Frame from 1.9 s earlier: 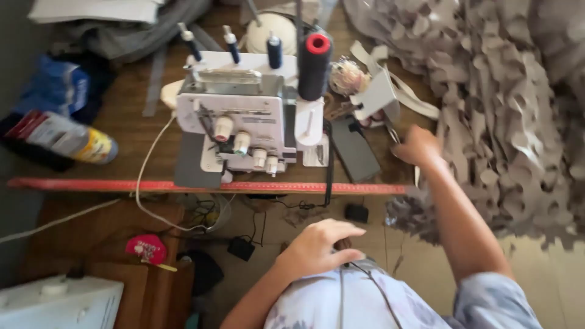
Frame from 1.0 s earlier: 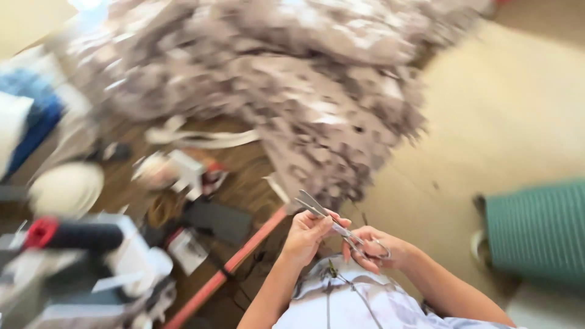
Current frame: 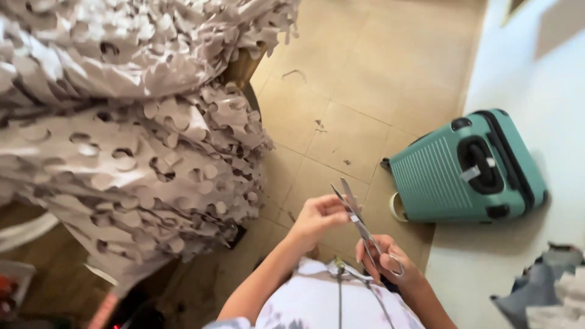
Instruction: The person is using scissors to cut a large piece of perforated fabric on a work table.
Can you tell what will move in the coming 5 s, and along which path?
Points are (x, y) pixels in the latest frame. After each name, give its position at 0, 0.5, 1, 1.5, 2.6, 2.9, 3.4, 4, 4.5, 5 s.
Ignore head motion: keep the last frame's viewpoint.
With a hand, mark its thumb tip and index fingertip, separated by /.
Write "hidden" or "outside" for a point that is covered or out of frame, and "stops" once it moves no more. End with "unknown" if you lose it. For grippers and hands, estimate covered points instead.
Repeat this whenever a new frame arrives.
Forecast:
large silver metal scissors: (364, 232) (392, 128) (368, 49) outside (344, 6) (318, 5) (317, 15) (310, 12) (311, 15) (311, 9)
large gray-beige perforated fabric: (128, 114) (128, 114) (128, 114) (128, 114) (128, 114) (128, 114) (172, 113) (176, 116) stops
left hand: (350, 218)/(354, 203) (329, 112)/(339, 114) (357, 46)/(353, 44) outside (300, 23)/outside (294, 6)/outside outside outside stops
right hand: (382, 257)/(359, 261) (415, 140)/(389, 160) (377, 63)/(354, 65) outside/(376, 16) (353, 13)/(346, 18) (324, 11)/(321, 17) (325, 17)/(321, 28) (318, 16)/(317, 23) (320, 22)/(322, 25) (319, 12)/(320, 24)

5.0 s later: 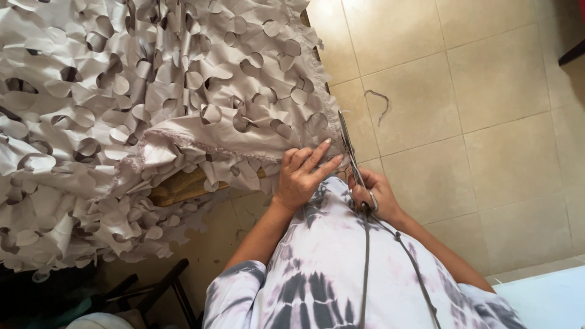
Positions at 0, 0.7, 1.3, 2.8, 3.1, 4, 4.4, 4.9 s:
large silver metal scissors: (355, 164) (348, 156) (349, 159) (346, 155) (344, 149) (344, 154) (345, 145) (344, 146)
left hand: (330, 163)/(341, 157) (330, 165)/(341, 157) (331, 167)/(341, 160) (330, 184)/(341, 175) (335, 190)/(343, 181) (330, 187)/(341, 182) (334, 193)/(343, 188) (340, 199)/(350, 196)
right hand: (348, 187)/(348, 187) (342, 176)/(345, 179) (341, 182)/(345, 184) (338, 173)/(340, 177) (337, 168)/(339, 171) (336, 172)/(340, 176) (334, 161)/(335, 163) (337, 165)/(338, 167)

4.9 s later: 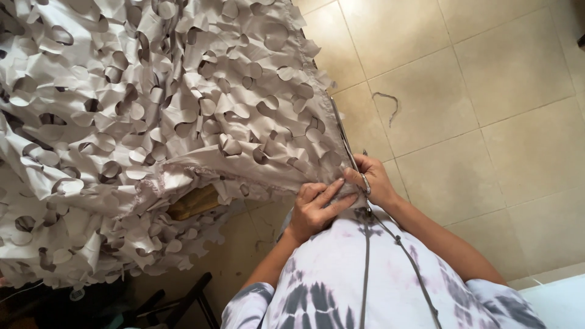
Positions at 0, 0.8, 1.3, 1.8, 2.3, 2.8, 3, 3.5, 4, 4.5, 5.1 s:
large silver metal scissors: (348, 150) (351, 148) (347, 145) (348, 145) (349, 144) (346, 137) (344, 138) (340, 149) (334, 170) (329, 162) (331, 161)
large gray-beige perforated fabric: (161, 129) (162, 130) (160, 130) (163, 130) (169, 128) (168, 129) (168, 128) (163, 125) (155, 127) (148, 128) (150, 126)
left hand: (345, 202)/(355, 198) (345, 207)/(355, 201) (348, 208)/(359, 205) (350, 211)/(360, 206) (354, 223)/(367, 214) (357, 221)/(368, 211) (356, 218)/(366, 211) (300, 164)/(268, 125) (296, 167)/(267, 128) (316, 159)/(297, 109) (318, 164)/(297, 110)
right hand: (342, 168)/(345, 171) (339, 169)/(348, 171) (341, 166)/(350, 169) (342, 170)/(352, 174) (344, 169)/(349, 162) (342, 163)/(350, 154) (341, 164)/(348, 157) (336, 174)/(342, 165) (326, 195)/(334, 183) (318, 185)/(323, 179) (320, 186)/(328, 184)

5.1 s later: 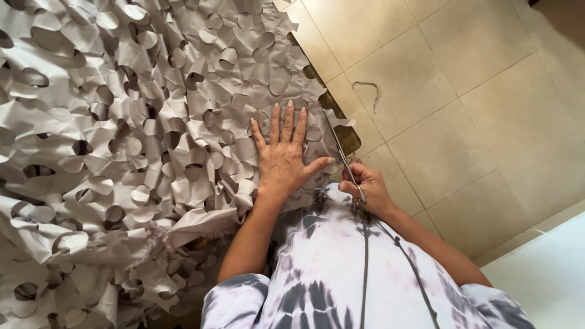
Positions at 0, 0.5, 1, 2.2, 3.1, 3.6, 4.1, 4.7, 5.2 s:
large silver metal scissors: (343, 156) (343, 157) (332, 147) (331, 136) (337, 144) (336, 137) (332, 138) (336, 141) (322, 116)
large gray-beige perforated fabric: (154, 155) (153, 151) (150, 148) (141, 145) (142, 126) (135, 115) (142, 118) (142, 122) (138, 111)
left hand: (335, 161)/(304, 110) (336, 168)/(306, 114) (335, 166)/(306, 113) (334, 165)/(301, 111) (243, 177)/(208, 141) (317, 129)/(275, 70) (308, 110)/(281, 73) stops
right hand: (337, 184)/(344, 180) (336, 183)/(341, 174) (321, 180)/(342, 169) (320, 164)/(334, 163) (332, 173)/(340, 173) (331, 164)/(333, 157) (325, 167)/(330, 158) (331, 171)/(338, 168) (310, 147)/(321, 141)

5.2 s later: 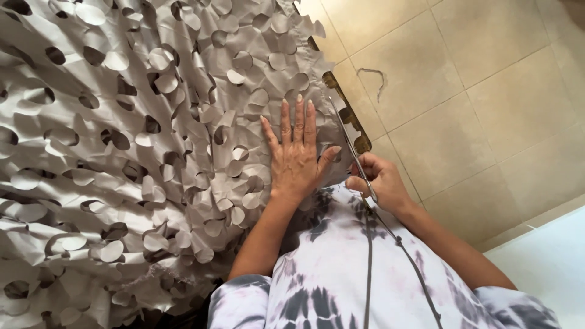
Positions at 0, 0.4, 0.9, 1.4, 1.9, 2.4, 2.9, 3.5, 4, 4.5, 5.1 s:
large silver metal scissors: (352, 148) (354, 151) (353, 150) (355, 153) (349, 139) (349, 139) (343, 127) (340, 120) (334, 115) (361, 135) (395, 148)
large gray-beige perforated fabric: (161, 154) (158, 158) (159, 156) (160, 153) (152, 148) (150, 149) (144, 144) (147, 136) (146, 135) (143, 132) (136, 146)
right hand: (340, 182)/(349, 173) (344, 179)/(354, 177) (345, 178)/(352, 175) (345, 182)/(355, 181) (335, 167)/(349, 165) (340, 168)/(351, 166) (334, 155)/(346, 158) (327, 144)/(340, 152) (317, 139)/(331, 148) (350, 150)/(363, 164) (372, 176)/(381, 176)

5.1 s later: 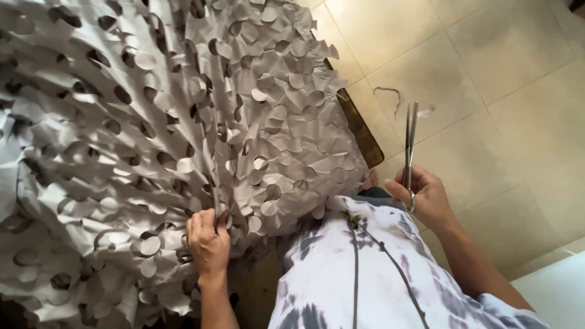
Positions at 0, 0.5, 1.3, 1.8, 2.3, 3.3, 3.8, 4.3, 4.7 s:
large silver metal scissors: (409, 157) (408, 220) (371, 214) (362, 200) (362, 195) (359, 186) (357, 184) (353, 175) (351, 169)
large gray-beige perforated fabric: (169, 151) (195, 217) (189, 201) (185, 196) (183, 198) (178, 203) (177, 199) (174, 195) (171, 192)
left hand: (222, 213)/(215, 214) (290, 258)/(262, 243) (342, 218)/(349, 207) (347, 216)/(351, 207) (346, 215)/(351, 206) (344, 221)/(349, 213) (341, 227)/(349, 216) stops
right hand: (386, 185)/(396, 185) (412, 250)/(406, 241) (370, 240)/(367, 233) (352, 221)/(355, 213) (354, 222)/(361, 221) (345, 209)/(356, 212) (345, 209)/(357, 209) (341, 196)/(353, 202) (338, 192)/(351, 198)

